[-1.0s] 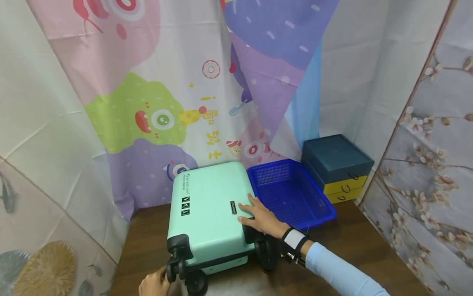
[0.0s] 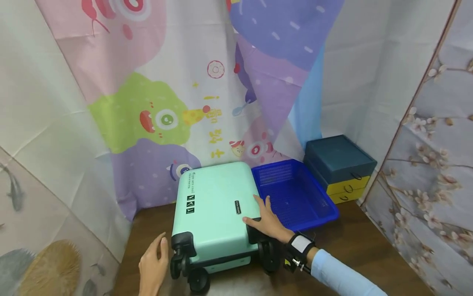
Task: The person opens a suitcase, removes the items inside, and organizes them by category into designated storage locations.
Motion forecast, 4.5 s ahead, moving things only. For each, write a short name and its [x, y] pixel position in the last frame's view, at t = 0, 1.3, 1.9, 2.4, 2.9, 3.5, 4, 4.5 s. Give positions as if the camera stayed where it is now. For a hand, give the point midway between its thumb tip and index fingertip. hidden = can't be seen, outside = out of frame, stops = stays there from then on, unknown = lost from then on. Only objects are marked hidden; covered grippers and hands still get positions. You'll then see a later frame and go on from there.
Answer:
mint green suitcase: [218, 217] [200, 217] [175, 224] [172, 231] [175, 235] stops
right hand: [246, 204] [184, 190] [241, 243] [249, 248] [250, 248] [242, 233] [239, 223] unknown

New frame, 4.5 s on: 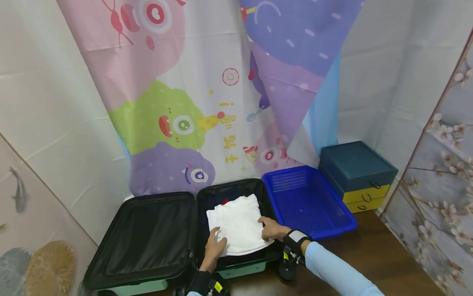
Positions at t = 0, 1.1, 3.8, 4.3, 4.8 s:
folded white garment: [239, 225] [244, 222] [307, 213] stops
folded red garment: [225, 202] [225, 202] [225, 202] [225, 202] [235, 232]
left hand: [221, 229] [230, 221] [277, 223] [254, 225] [229, 237]

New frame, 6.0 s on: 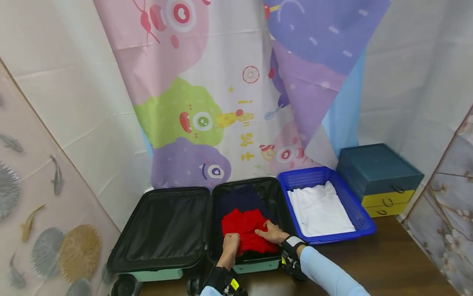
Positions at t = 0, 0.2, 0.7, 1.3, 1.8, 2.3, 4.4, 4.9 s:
folded red garment: [246, 230] [247, 232] [247, 233] [267, 215] [297, 207] [314, 203] hidden [325, 213]
left hand: [235, 236] [236, 235] [236, 235] [253, 214] [281, 208] [303, 212] [289, 233] [240, 234]
right hand: [257, 226] [258, 231] [257, 234] [274, 211] [302, 202] [321, 199] unknown

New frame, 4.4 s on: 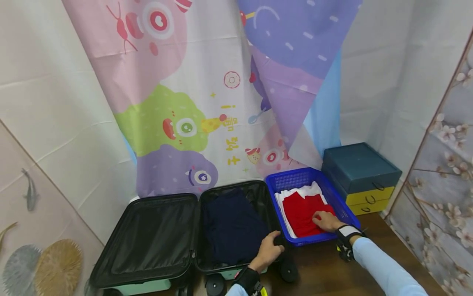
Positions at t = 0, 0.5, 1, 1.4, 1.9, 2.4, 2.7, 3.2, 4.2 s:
folded navy garment: [234, 227] [234, 227] [233, 225] [234, 226] [233, 228] [234, 230] [237, 229] [258, 213] [299, 201]
left hand: [276, 235] [228, 239] [222, 242] [218, 236] [224, 234] [220, 234] [222, 227] [238, 209] [283, 213]

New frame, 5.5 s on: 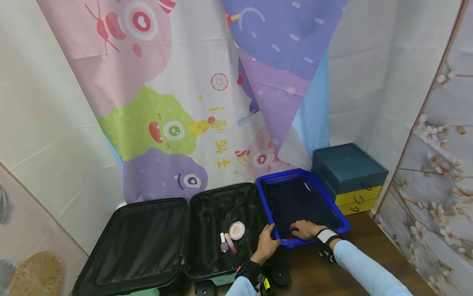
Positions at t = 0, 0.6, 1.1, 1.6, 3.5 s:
teal and yellow drawer box: [350, 177] [350, 177] [350, 175] [361, 189] [379, 211]
left hand: [272, 229] [268, 249] [269, 254] stops
right hand: [286, 228] [315, 183] [329, 180] [340, 180] [336, 179]

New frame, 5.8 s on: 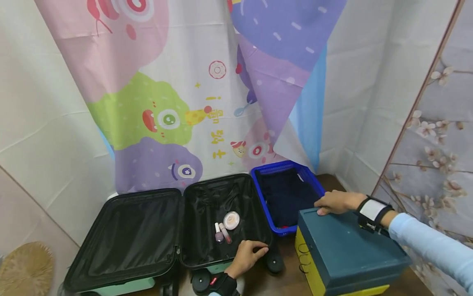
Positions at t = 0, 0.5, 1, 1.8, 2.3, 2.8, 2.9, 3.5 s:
left hand: [263, 242] [282, 242] [293, 248] [268, 253] [238, 239] [233, 237] [233, 238] [223, 229]

